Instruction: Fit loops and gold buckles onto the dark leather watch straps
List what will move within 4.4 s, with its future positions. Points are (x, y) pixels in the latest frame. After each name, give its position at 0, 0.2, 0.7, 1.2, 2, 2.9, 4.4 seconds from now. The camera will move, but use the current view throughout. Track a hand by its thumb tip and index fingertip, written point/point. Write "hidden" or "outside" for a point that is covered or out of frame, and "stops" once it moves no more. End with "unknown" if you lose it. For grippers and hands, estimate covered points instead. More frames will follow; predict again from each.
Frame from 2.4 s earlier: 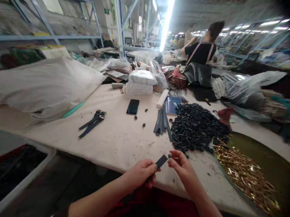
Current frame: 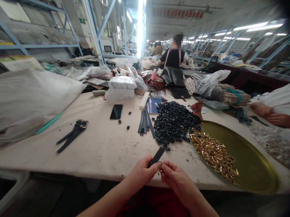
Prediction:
dark leather watch strap: (155, 159) (154, 167) (155, 174) (156, 170) (154, 172) (155, 174) (148, 179)
gold buckle: (160, 167) (159, 177) (164, 167) (159, 166) (156, 170) (151, 173) (149, 176)
small dark leather loop: hidden hidden hidden hidden hidden (170, 153) (155, 176)
left hand: (161, 163)/(157, 168) (159, 173)/(155, 178) (154, 175)/(154, 186) (159, 172)/(158, 176) (159, 173)/(157, 180) (155, 177)/(155, 181) (151, 182)/(155, 175)
right hand: (162, 166)/(161, 167) (159, 176)/(158, 175) (166, 168)/(165, 163) (161, 165)/(159, 164) (160, 168)/(158, 172) (169, 158)/(167, 159) (159, 175)/(158, 177)

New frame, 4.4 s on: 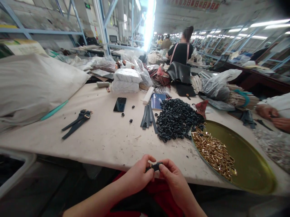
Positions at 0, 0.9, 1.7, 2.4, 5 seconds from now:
dark leather watch strap: (150, 168) (152, 172) (156, 172) (154, 182) (75, 126)
bunch of dark leather straps: (148, 117) (148, 117) (148, 117) (148, 117) (137, 131)
gold buckle: (151, 166) (157, 170) hidden hidden (91, 117)
small dark leather loop: (157, 166) (162, 175) (160, 166) (155, 181) hidden
left hand: (153, 171)/(157, 165) (159, 174)/(156, 168) (158, 168)/(161, 166) (152, 185)/(154, 192) (144, 120)/(142, 121)
right hand: (161, 165)/(159, 167) (162, 173)/(158, 176) (163, 165)/(159, 166) (160, 184)/(156, 181) (158, 148)/(155, 146)

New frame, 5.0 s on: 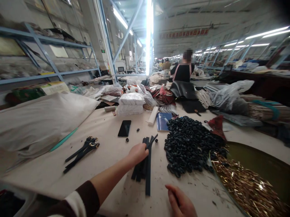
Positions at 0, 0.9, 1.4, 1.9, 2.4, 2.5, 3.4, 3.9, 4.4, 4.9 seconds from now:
dark leather watch strap: hidden outside (124, 200) (146, 189) outside outside (178, 207) (180, 200) outside outside
gold buckle: hidden hidden hidden hidden hidden hidden hidden (194, 202) outside outside
small dark leather loop: hidden (136, 179) (135, 170) (154, 181) outside hidden hidden hidden hidden hidden
left hand: (150, 150)/(148, 151) outside (127, 192)/(134, 187) (144, 190)/(147, 200) outside outside/(171, 215) unknown
right hand: (170, 194)/(166, 188) (159, 201)/(160, 206) (138, 170)/(135, 170) (156, 178)/(156, 182) outside outside (227, 167)/(227, 170) (199, 204)/(194, 208) outside outside

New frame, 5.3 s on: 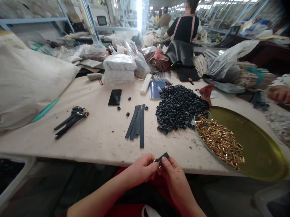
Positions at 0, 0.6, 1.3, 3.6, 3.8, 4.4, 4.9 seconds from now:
dark leather watch strap: (155, 163) (157, 166) (157, 170) hidden (163, 156) (156, 176) (155, 199)
gold buckle: (156, 162) (159, 165) (161, 171) hidden hidden (173, 175) hidden
small dark leather loop: hidden hidden (177, 170) hidden (173, 160) (162, 180) (158, 210)
left hand: (160, 163)/(157, 169) (162, 170)/(160, 173) (166, 177)/(158, 180) unknown
right hand: (162, 159)/(160, 161) (165, 161)/(163, 169) (165, 173)/(166, 175) unknown

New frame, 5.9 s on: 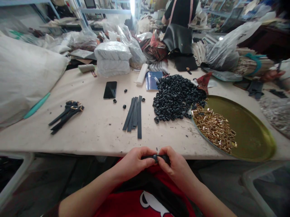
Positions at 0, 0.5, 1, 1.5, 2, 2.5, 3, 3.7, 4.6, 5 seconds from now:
dark leather watch strap: (150, 158) (154, 165) (152, 173) (88, 121) (65, 123) stops
dark leather watch strap: hidden hidden hidden hidden hidden (133, 140) (136, 176) (134, 138) (152, 168) (156, 153)
gold buckle: hidden hidden hidden (94, 117) (79, 109) (79, 109) (79, 109) (79, 109) hidden hidden
small dark leather loop: (155, 158) (159, 173) (156, 187) hidden hidden hidden hidden hidden hidden hidden
small dark leather loop: hidden hidden hidden hidden hidden (154, 118) (166, 140) (158, 155) (168, 149) hidden
left hand: (156, 162)/(161, 159) (156, 181)/(164, 178) (152, 194)/(154, 188) (86, 121)/(88, 117) (134, 110)/(132, 107) (139, 131)/(144, 125) (147, 166)/(151, 158) (129, 132)/(125, 124) (156, 158)/(161, 153) (159, 157)/(157, 157)
right hand: (158, 159)/(160, 158) (160, 173)/(163, 171) (161, 190)/(159, 190) (136, 138)/(135, 133) (141, 128)/(138, 126) (156, 121)/(156, 121) (166, 139)/(164, 136) (161, 156)/(162, 153) (169, 151)/(168, 149) (177, 143)/(174, 140)

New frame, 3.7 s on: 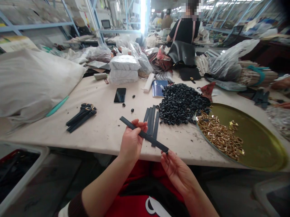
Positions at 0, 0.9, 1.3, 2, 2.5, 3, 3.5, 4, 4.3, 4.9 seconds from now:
dark leather watch strap: (144, 135) (160, 162) (163, 149) (168, 148) (161, 136) (162, 140) (155, 144) (157, 157) (157, 153) (159, 147)
gold buckle: hidden hidden hidden hidden (167, 136) (165, 141) (163, 150) (171, 148) (163, 150) (161, 145)
small dark leather loop: (165, 152) (174, 147) hidden hidden hidden hidden hidden hidden hidden hidden
left hand: (140, 129)/(137, 122) (163, 152)/(167, 150) (166, 151)/(164, 154) (171, 150)/(167, 156) (166, 138)/(163, 140) (165, 140)/(160, 143) (162, 148)/(160, 150) (156, 158)/(155, 167) (162, 154)/(160, 160) (162, 147)/(161, 153)
right hand: (168, 152)/(168, 150) (175, 148)/(174, 147) (182, 142)/(180, 140) (209, 124)/(205, 124) (167, 137)/(168, 138) (166, 141)/(168, 144) (164, 159)/(164, 160) (173, 147)/(172, 144) (165, 150)/(164, 151) (164, 144)/(163, 149)

